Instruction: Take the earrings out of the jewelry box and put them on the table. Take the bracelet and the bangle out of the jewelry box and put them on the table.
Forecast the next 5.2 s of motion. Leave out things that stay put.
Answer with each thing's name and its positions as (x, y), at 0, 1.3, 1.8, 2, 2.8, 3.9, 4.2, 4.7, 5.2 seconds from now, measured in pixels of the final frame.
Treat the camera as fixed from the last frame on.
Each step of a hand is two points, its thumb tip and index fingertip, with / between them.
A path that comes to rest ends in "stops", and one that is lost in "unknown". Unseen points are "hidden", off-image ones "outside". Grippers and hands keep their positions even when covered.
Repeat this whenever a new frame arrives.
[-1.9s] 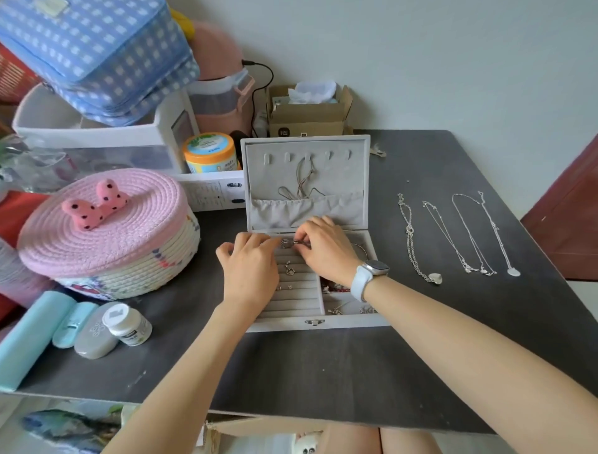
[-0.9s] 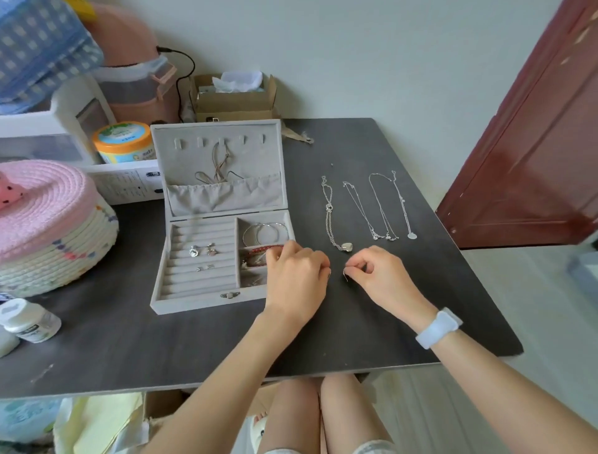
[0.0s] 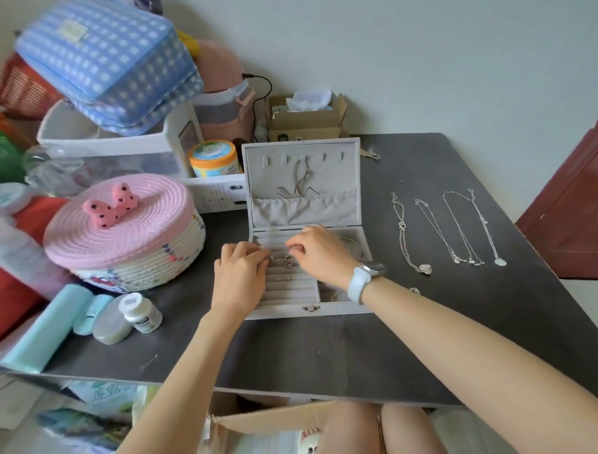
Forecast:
silver dangle earring: (289, 260) (415, 260) (464, 314) (457, 301) stops
tiny silver stud earring: (279, 279) (279, 279) (279, 279) (279, 279) (276, 278) hidden hidden (480, 297) (480, 297)
tiny silver stud earring: (288, 278) (288, 278) (288, 278) (288, 278) (282, 277) hidden hidden (496, 296) (496, 296)
left hand: (263, 259)/(267, 250) (353, 257)/(355, 264) (454, 300)/(454, 304) (448, 280)/(447, 280) (266, 282)/(272, 270) (459, 291)/(468, 296) (486, 289)/(493, 294) (456, 270)/(460, 261) (323, 229)/(322, 219)
right hand: (292, 245)/(283, 244) (419, 249)/(412, 252) (470, 296)/(460, 301) (462, 284)/(451, 285) (284, 273)/(281, 270) (498, 292)/(500, 298) (504, 293)/(505, 298) (503, 276)/(488, 276) (358, 227)/(353, 231)

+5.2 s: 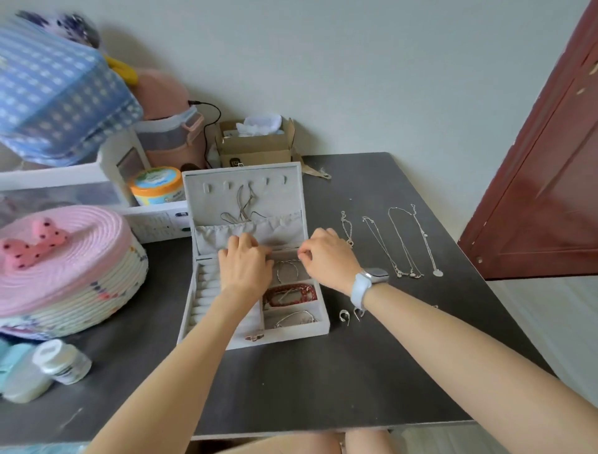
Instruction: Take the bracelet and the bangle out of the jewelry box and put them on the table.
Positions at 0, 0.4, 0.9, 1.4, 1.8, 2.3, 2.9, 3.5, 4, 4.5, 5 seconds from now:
large thin silver hoop: (283, 271) (283, 271) (281, 269) (265, 249) (255, 239) (312, 314) (350, 366) (344, 351) stops
large thin silver hoop: (294, 273) (294, 273) (291, 273) (288, 273) (285, 266) (360, 269) (390, 351) stops
red bead bracelet: (292, 295) (292, 295) (292, 295) (292, 295) (292, 295) (292, 295) (292, 295) (292, 295) (288, 294) (287, 288) (330, 256)
left hand: (269, 252)/(270, 243) (273, 260)/(267, 255) (266, 257)/(265, 260) (253, 248)/(253, 246) (241, 241)/(241, 240) (291, 291)/(296, 296) (337, 342)/(333, 335) (343, 366)/(330, 336) (273, 327)/(248, 307) (270, 325)/(248, 305) (280, 281)/(280, 280)
right hand: (303, 249)/(300, 252) (306, 256)/(306, 256) (300, 258)/(305, 257) (306, 257)/(302, 253) (295, 252)/(299, 258) (378, 251)/(372, 250) (409, 330)/(398, 331) (380, 367)/(377, 338) (302, 282)/(305, 282) (295, 269)/(297, 270) (343, 240)/(343, 237)

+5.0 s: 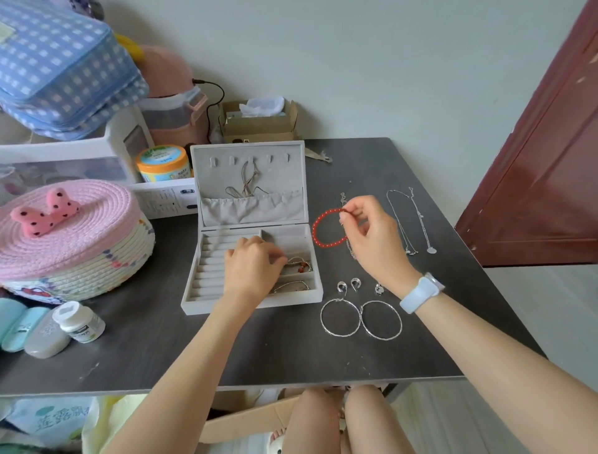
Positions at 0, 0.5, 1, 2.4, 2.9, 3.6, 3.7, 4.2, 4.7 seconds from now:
red bead bracelet: (330, 228) (418, 242) (475, 288) (468, 276) stops
white cord bracelet with red beads: (295, 265) (300, 261) (429, 303) (491, 316) (484, 310) stops
chunky silver bangle: hidden hidden (290, 268) (290, 268) (290, 268) (278, 269) (277, 268) (278, 261) (373, 232)
left hand: (282, 253)/(282, 253) (291, 242)/(292, 241) (424, 275)/(423, 279) (471, 301)/(469, 288) (428, 287)/(425, 270) (252, 264)/(249, 257) (253, 262)/(247, 257) (255, 262)/(248, 258) (266, 263)/(264, 250)
right hand: (342, 214)/(342, 211) (431, 229)/(429, 225) (488, 274)/(482, 275) (496, 301)/(493, 300) (484, 279)/(479, 271) (281, 254)/(272, 256) (277, 256)/(270, 258) (282, 253)/(284, 257) (374, 216)/(366, 212)

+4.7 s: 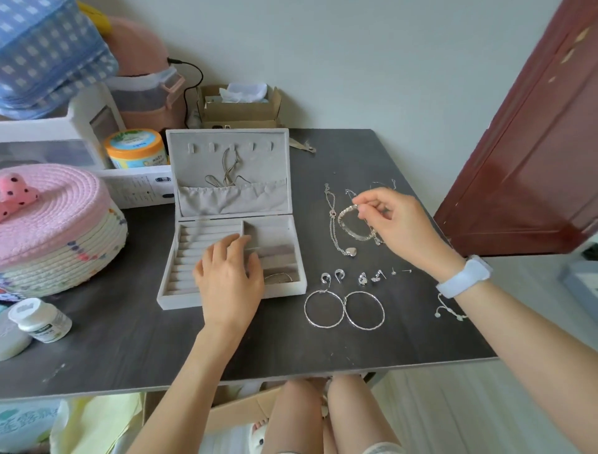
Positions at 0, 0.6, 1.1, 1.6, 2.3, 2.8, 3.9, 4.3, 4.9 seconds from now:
chunky silver bangle: (358, 223) (428, 327) (422, 322) (413, 322) stops
thin silver charm bracelet: (279, 277) (279, 277) (279, 277) (279, 277) (269, 279) (278, 265) (356, 268) (285, 313) (208, 329)
left hand: (249, 254)/(246, 241) (409, 365)/(409, 333) (409, 366)/(406, 336) (243, 268)/(238, 255) (229, 273)/(226, 267) (236, 265)/(237, 258) (269, 260)/(265, 249) (266, 314)/(272, 309) (207, 313)/(210, 304)
right hand: (359, 207)/(351, 203) (413, 293)/(404, 298) (414, 291)/(400, 291) (309, 256)/(305, 272) (293, 263)/(292, 268) (290, 252)/(290, 254) (354, 246)/(344, 246) (292, 292)/(283, 289) (289, 264)/(281, 267)

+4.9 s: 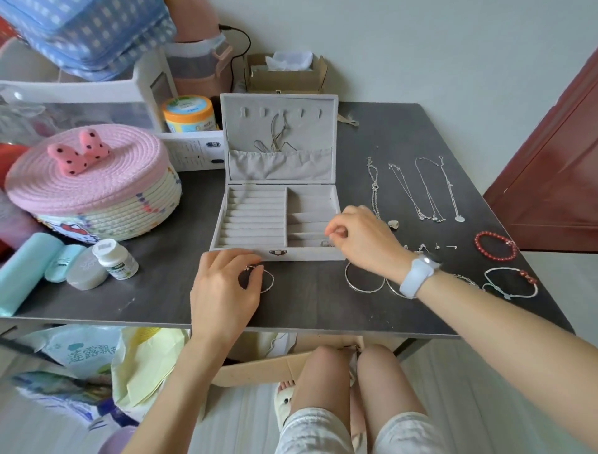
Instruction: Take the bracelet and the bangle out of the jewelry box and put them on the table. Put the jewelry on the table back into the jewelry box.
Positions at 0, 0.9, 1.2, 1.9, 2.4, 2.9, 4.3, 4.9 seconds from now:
fine silver chain bracelet: (324, 242) (323, 236) (323, 214) (334, 271) (319, 277) (309, 282) (294, 285) (296, 232)
left hand: (255, 267)/(258, 259) (284, 245)/(275, 232) (288, 225)/(296, 213) (315, 259)/(319, 267) (294, 266)/(294, 277) (287, 259)/(278, 247) (236, 284)/(217, 266) (253, 235)/(247, 214)
right hand: (334, 230)/(325, 232) (328, 222)/(328, 225) (328, 187)/(333, 189) (345, 261)/(343, 268) (337, 264)/(336, 270) (323, 257)/(314, 259) (307, 265)/(308, 267) (297, 222)/(299, 225)

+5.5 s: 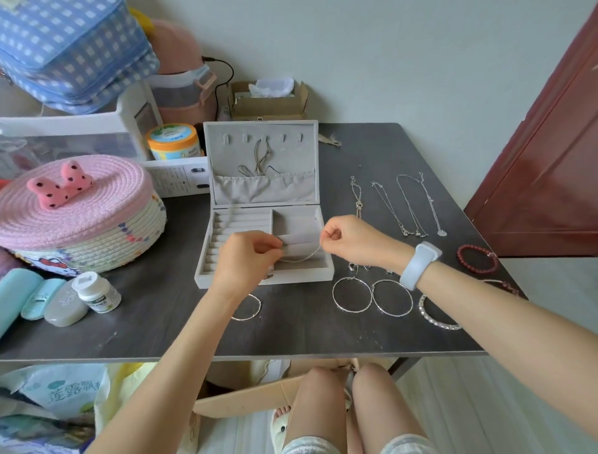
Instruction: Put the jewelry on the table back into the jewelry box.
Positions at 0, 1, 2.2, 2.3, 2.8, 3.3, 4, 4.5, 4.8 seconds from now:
small silver C-hoop earring: (353, 268) (353, 268) (353, 268) (353, 268) (353, 268) (353, 268) (354, 263) (340, 239) hidden
small silver C-hoop earring: (367, 263) (367, 263) (367, 263) (367, 263) (367, 263) (367, 263) (364, 263) (361, 252) (310, 210)
large thin silver hoop: (351, 295) (356, 295) (289, 208) (288, 212) (295, 228) stops
large thin silver hoop: (392, 298) (395, 298) (362, 206) (354, 204) (310, 208) (300, 225) stops
left hand: (276, 250)/(282, 246) (349, 282)/(337, 277) (270, 198)/(275, 199) (271, 200)/(276, 200) (272, 206)/(278, 204) (299, 229)/(291, 226) (359, 253)/(357, 252) (341, 242)/(336, 241) (243, 205)/(240, 199)
right hand: (322, 241)/(321, 248) (393, 277)/(392, 274) (380, 195)/(366, 188) (373, 195)/(359, 187) (328, 197)/(317, 195) (318, 206)/(308, 207) (361, 253)/(355, 252) (363, 239)/(360, 246) (313, 210)/(307, 210)

